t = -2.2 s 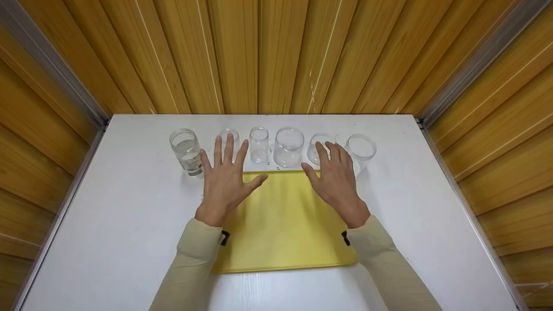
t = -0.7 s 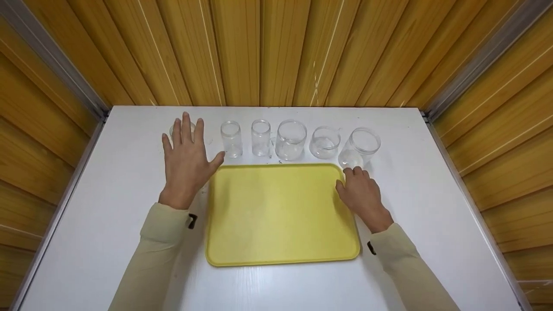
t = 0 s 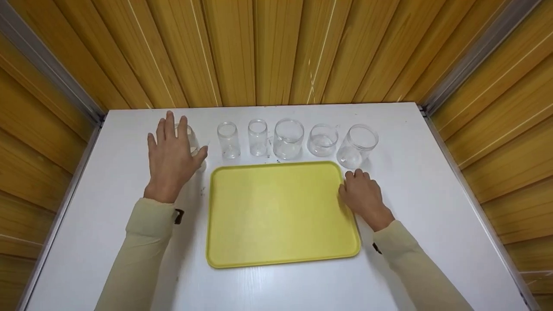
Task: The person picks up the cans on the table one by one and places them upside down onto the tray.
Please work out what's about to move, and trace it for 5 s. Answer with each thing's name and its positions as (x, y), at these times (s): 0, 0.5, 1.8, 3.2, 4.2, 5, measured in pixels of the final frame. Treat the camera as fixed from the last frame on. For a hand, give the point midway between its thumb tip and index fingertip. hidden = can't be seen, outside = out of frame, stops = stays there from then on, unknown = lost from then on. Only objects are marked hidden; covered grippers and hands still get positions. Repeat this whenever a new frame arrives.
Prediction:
tall clear can with label: (190, 147) (190, 147) (191, 150) (190, 153) (198, 164) (209, 164)
left hand: (198, 135) (193, 136) (192, 133) (188, 137) (192, 146) (195, 148)

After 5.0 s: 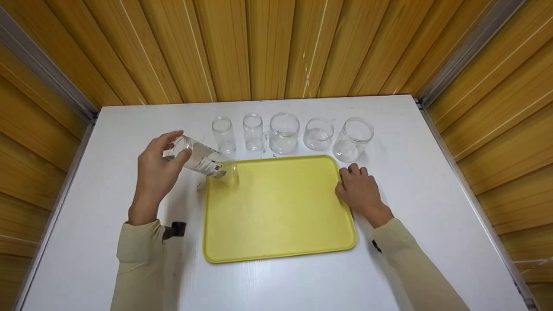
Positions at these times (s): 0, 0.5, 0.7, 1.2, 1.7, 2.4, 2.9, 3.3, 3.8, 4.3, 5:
tall clear can with label: (203, 159) (212, 157) (214, 157) (227, 153) (236, 151) (244, 153) (246, 154) (248, 155) (251, 157) (255, 160) (256, 160)
left hand: (189, 143) (187, 146) (187, 147) (195, 149) (204, 149) (212, 149) (214, 151) (215, 152) (219, 153) (223, 154) (225, 154)
right hand: (347, 183) (347, 182) (347, 183) (347, 183) (347, 183) (347, 182) (346, 177) (341, 168) (318, 163) (301, 158) (294, 158)

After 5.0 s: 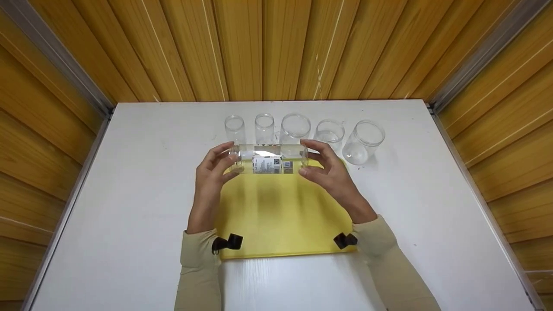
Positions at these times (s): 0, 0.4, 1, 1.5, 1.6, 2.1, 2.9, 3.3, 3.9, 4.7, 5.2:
tall clear can with label: (269, 159) (269, 160) (270, 161) (273, 161) (275, 161) (280, 159) (294, 159) (303, 160) (313, 162) (323, 162) (330, 164)
left hand: (238, 152) (238, 152) (240, 153) (238, 153) (236, 154) (224, 156) (222, 165) (221, 171) (222, 177) (220, 182) (220, 182)
right hand: (306, 159) (307, 159) (307, 162) (310, 162) (311, 162) (316, 160) (321, 159) (322, 160) (327, 158) (335, 156) (340, 156)

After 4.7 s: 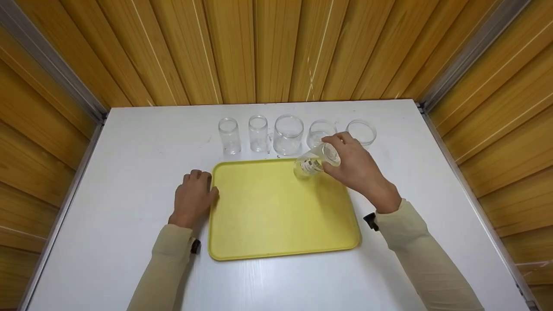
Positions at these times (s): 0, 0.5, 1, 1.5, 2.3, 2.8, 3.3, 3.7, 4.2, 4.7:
right hand: (328, 155) (333, 155) (334, 155) (335, 153) (330, 147) (329, 145) (341, 134) (355, 130) stops

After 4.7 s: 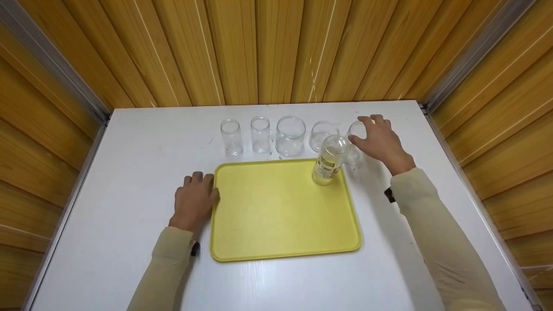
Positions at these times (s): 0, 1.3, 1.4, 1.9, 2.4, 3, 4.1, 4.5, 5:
wide clear plastic can: (358, 143) (359, 143) (359, 143) (361, 141) (363, 138) (364, 133) (365, 125) (361, 120) (360, 117)
right hand: (359, 130) (361, 130) (362, 129) (366, 128) (370, 124) (375, 120) (379, 111) (381, 104) (389, 101)

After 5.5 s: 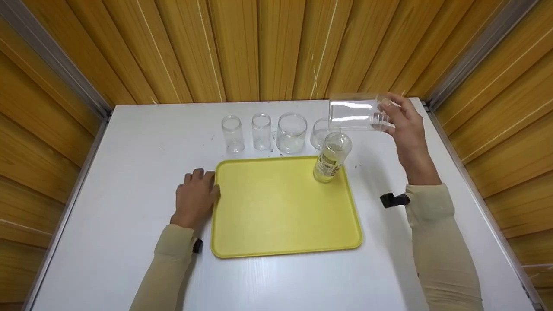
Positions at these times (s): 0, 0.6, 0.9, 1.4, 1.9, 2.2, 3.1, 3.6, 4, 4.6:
wide clear plastic can: (359, 113) (350, 122) (344, 125) (340, 129) (334, 132) (330, 133) (325, 135) (323, 135) stops
left hand: (220, 182) (220, 182) (220, 181) (220, 181) (217, 176) (223, 164) (264, 135) (284, 130) (294, 128) (300, 130)
right hand: (388, 101) (377, 111) (374, 115) (370, 119) (364, 121) (360, 123) (355, 124) stops

